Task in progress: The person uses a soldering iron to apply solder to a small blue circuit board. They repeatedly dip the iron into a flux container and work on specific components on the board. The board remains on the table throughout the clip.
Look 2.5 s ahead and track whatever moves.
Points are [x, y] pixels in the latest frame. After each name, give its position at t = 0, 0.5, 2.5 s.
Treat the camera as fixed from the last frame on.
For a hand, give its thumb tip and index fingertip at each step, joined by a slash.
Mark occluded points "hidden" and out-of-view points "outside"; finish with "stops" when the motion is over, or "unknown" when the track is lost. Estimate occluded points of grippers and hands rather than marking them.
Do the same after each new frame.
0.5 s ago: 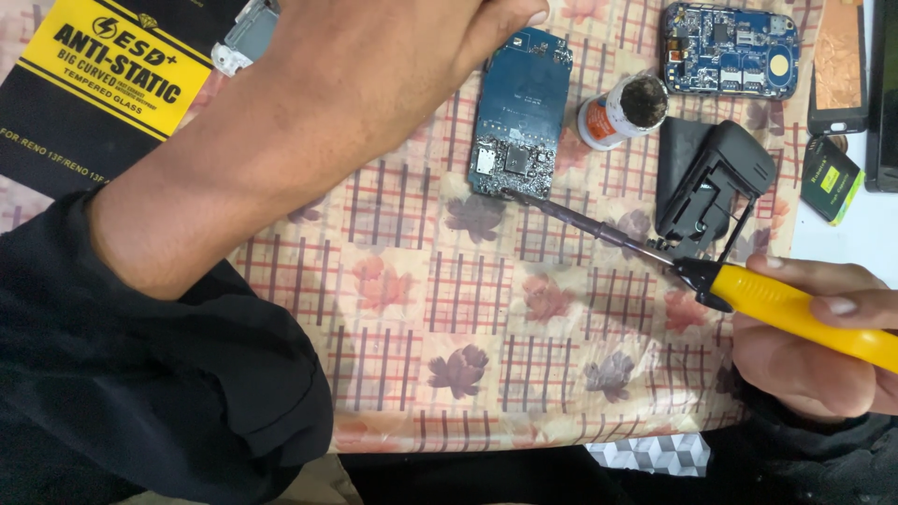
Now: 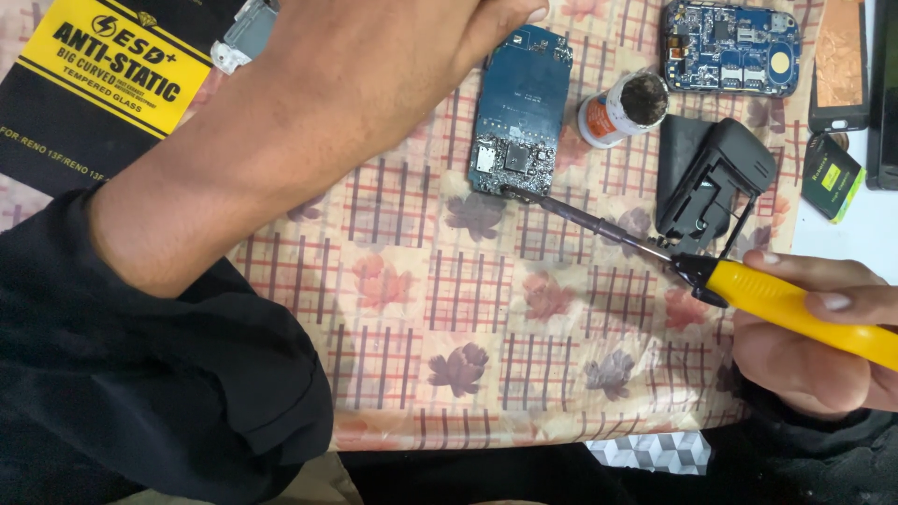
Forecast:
yellow-handled soldering iron: [721, 278] [718, 281] [689, 315]
right hand: [832, 378]/[845, 293] [816, 370]/[827, 296] [743, 411]/[824, 385]

